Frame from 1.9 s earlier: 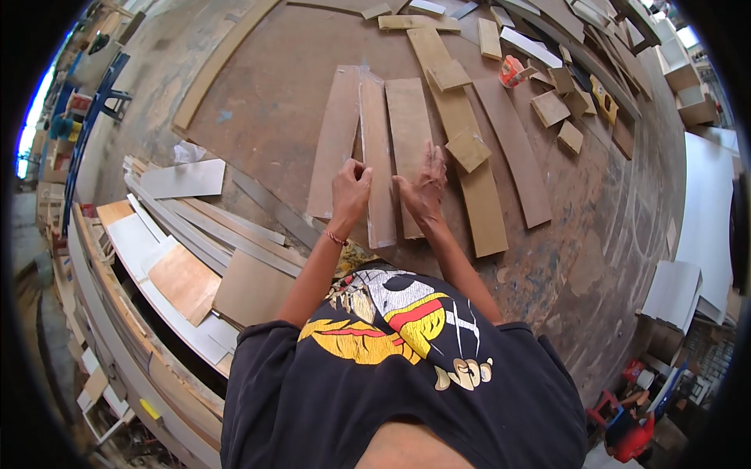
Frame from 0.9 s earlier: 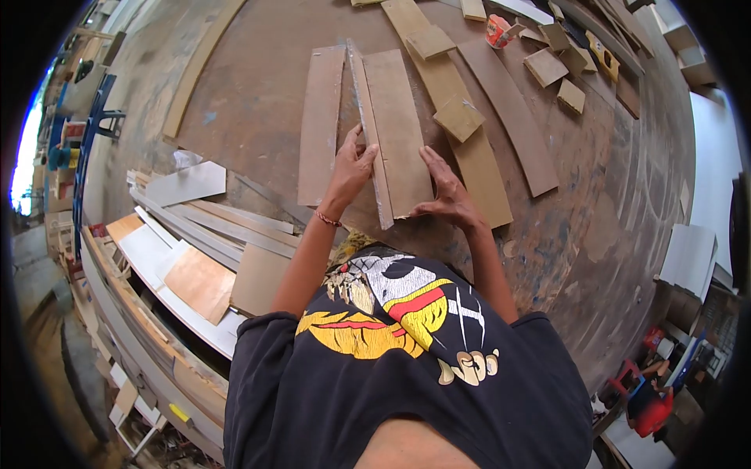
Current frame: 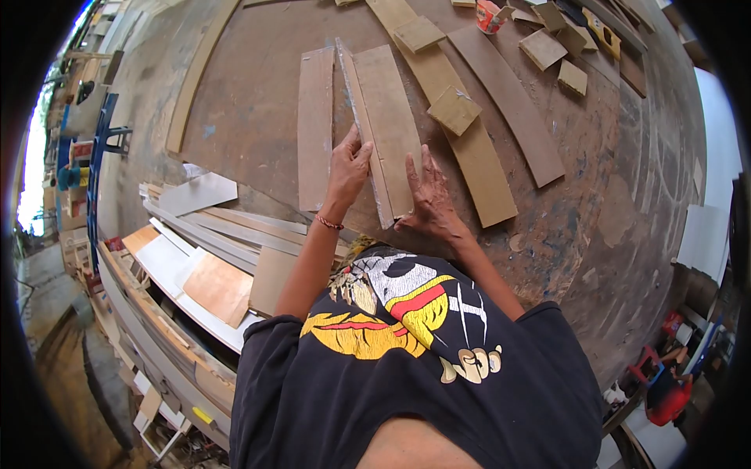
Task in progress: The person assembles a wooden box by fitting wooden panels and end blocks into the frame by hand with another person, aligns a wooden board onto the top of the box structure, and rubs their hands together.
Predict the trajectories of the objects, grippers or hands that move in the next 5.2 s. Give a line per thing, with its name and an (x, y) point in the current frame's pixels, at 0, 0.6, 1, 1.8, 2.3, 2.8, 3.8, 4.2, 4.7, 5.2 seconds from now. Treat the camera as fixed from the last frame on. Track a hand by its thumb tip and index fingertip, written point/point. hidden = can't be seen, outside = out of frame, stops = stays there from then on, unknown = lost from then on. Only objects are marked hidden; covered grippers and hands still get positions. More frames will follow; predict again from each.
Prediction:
small square plywood end block: (419, 34) (419, 34) (419, 34) (418, 28) (404, 21) (375, 32) (394, 13) (391, 22) (394, 24) (383, 25)
left hand: (372, 141)/(369, 121) (371, 143)/(363, 121) (375, 142)/(361, 120) (351, 92)/(344, 92) (348, 78)/(338, 79) (347, 56)/(336, 57) (346, 57)/(336, 62) (348, 59)/(337, 64) (348, 60)/(337, 66) (351, 59)/(341, 62)
right hand: (400, 227)/(412, 152) (398, 232)/(411, 152) (398, 189)/(420, 137) (424, 25)/(435, 29) (412, 23)/(406, 24) (387, 34)/(385, 23) (406, 2)/(399, 11) (393, 14)/(403, 0) (397, 23)/(404, 0) (395, 21)/(397, 13)

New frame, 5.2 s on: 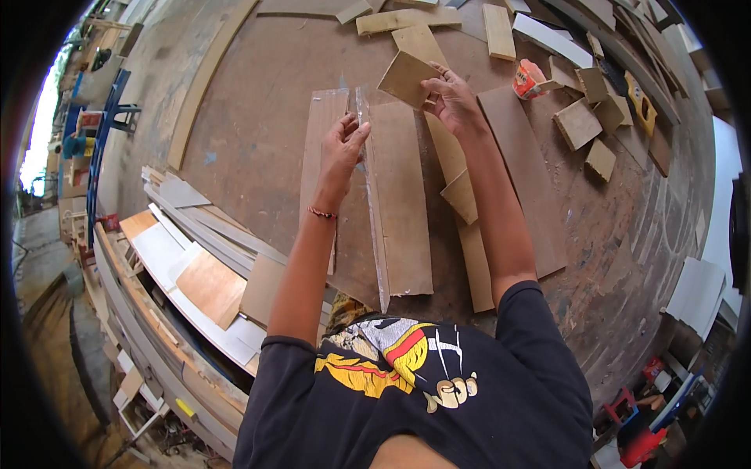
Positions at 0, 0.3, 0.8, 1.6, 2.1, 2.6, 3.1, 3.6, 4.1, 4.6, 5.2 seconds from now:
small square plywood end block: (408, 80) (399, 75) (395, 78) (412, 75) (399, 77) (389, 92) (384, 93) stops
left hand: (366, 124)/(355, 117) (371, 126)/(355, 116) (366, 127)/(360, 117) (367, 128)/(362, 116) (367, 127)/(359, 112) (370, 126)/(362, 109) (366, 127)/(359, 110) (367, 128)/(358, 108) (370, 130)/(359, 99) stops
right hand: (423, 80)/(427, 66) (409, 74)/(411, 70) (414, 71)/(410, 72) (429, 71)/(423, 84) (410, 75)/(410, 72) (411, 94)/(412, 84) (414, 99)/(405, 90) (408, 100)/(402, 85) (398, 103)/(386, 86) stops

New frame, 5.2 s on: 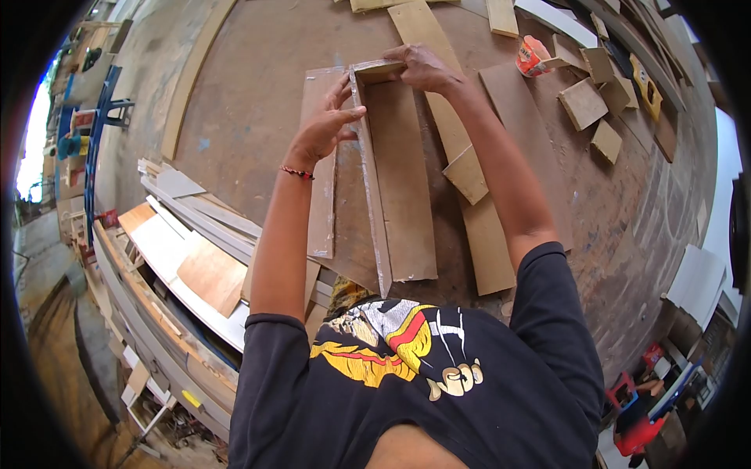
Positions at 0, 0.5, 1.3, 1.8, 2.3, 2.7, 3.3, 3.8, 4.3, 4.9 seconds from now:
left hand: (367, 108)/(354, 71) (367, 110)/(356, 75) (354, 80)/(346, 72) (368, 65)/(370, 65) (372, 67)/(372, 67) (373, 68)/(373, 70) (353, 70)/(350, 64) (355, 76)/(360, 67) stops
right hand: (397, 75)/(381, 59) (393, 81)/(379, 48) (413, 280)/(414, 244) (415, 289)/(413, 240) (414, 281)/(413, 235) (415, 285)/(411, 234) (415, 76)/(414, 53) (412, 72)/(401, 60) stops

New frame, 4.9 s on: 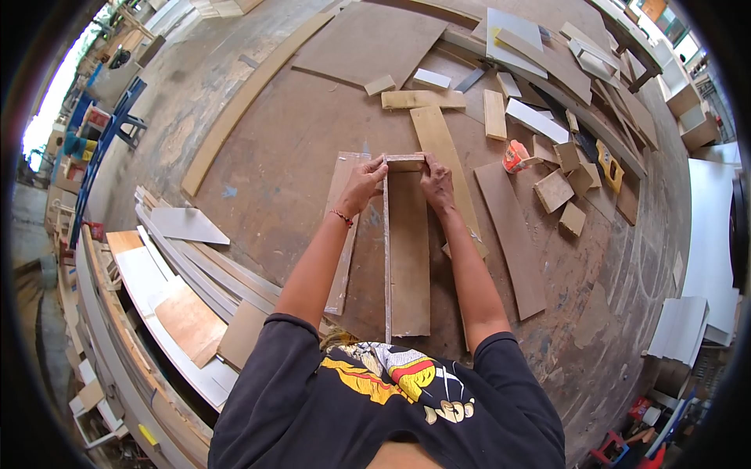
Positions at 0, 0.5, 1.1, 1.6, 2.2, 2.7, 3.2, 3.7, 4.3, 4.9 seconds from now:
small square plywood end block with glue smear: (462, 249) (462, 249) (462, 249) (462, 249) (462, 249) (464, 253) (451, 301) (445, 332) (445, 348) (443, 328)
left hand: (385, 165)/(387, 158) (381, 162)/(381, 163) (368, 177)/(380, 189) (366, 182)/(374, 193) (355, 211)/(349, 202) (408, 245)/(402, 225) (456, 307)/(449, 297) (432, 329)/(440, 329) (437, 356)/(451, 348) (385, 319)/(392, 307)
right hand: (424, 165)/(419, 154) (433, 170)/(442, 151) (421, 184)/(430, 171) (426, 172)/(435, 160) (431, 197)/(433, 187) (457, 276)/(489, 238) (450, 331)/(470, 291) (489, 337)/(475, 322) (453, 361)/(446, 334) (450, 341)/(448, 329)

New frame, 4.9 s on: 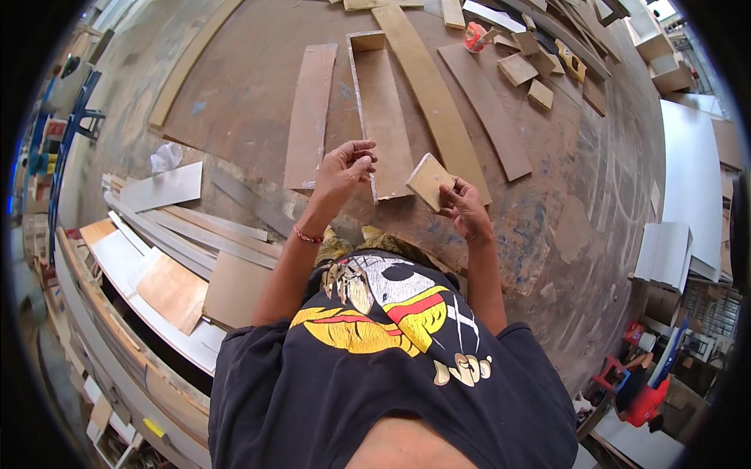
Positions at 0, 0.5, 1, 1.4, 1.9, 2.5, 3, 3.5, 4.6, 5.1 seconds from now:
small square plywood end block with glue smear: (432, 183) (425, 181) (428, 191) (427, 198) (424, 197) (426, 205) (406, 199) (400, 198) stops
left hand: (369, 157)/(375, 146) (366, 161)/(370, 149) (397, 183)/(394, 156) (416, 210)/(415, 165) (411, 190)/(402, 158) (384, 171)/(382, 159) (362, 211)/(363, 187) (373, 209)/(374, 186) stops
right hand: (443, 183)/(437, 179) (440, 180)/(433, 180) (438, 196)/(444, 160) (437, 203)/(444, 160) (452, 193)/(453, 161) (438, 208)/(435, 195) (419, 206)/(415, 192) (412, 205)/(410, 190) (419, 201)/(411, 180) (417, 201)/(412, 180)

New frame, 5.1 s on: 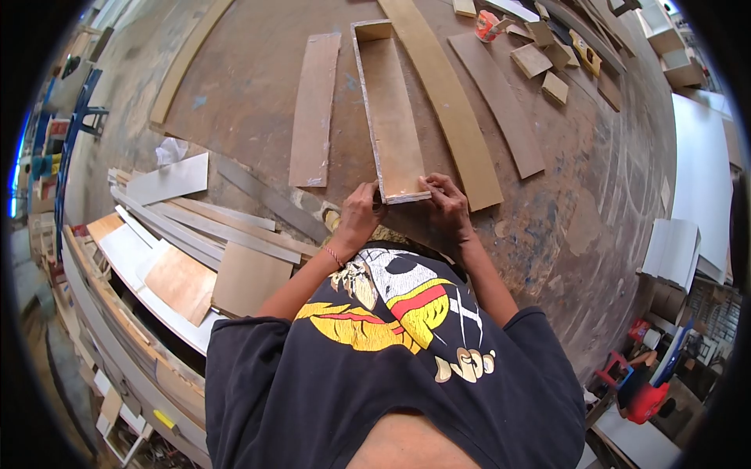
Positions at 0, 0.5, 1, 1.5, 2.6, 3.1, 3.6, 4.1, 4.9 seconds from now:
long plywood side panel with glued edge: (368, 109) (388, 111) (386, 111) (380, 107) (343, 94) (322, 84) (316, 79) (321, 75) (333, 85)
long tan plywood base panel: (393, 114) (393, 114) (393, 114) (393, 114) (370, 104) (356, 96) (353, 94) (353, 93) (360, 103)
small square plywood end block: (372, 30) (372, 30) (372, 30) (372, 30) (385, 25) (388, 22) (388, 20) (397, 25) (397, 30)
small square plywood end block with glue smear: (408, 196) (406, 198) (405, 196) (406, 197) (347, 185) (319, 171) (308, 167) (305, 165) hidden
left hand: (382, 207)/(380, 185) (385, 208)/(385, 187) (385, 206)/(382, 187) (382, 209)/(381, 178) (335, 190)/(315, 161) (304, 176)/(284, 155) (309, 177)/(279, 162) (286, 158)/(274, 156) unknown
right hand: (427, 200)/(422, 179) (430, 201)/(430, 171) (429, 202)/(429, 172) (425, 202)/(426, 168) (369, 201)/(376, 158) (345, 187)/(347, 149) (363, 134)/(359, 123) outside (371, 4)/(371, 6)

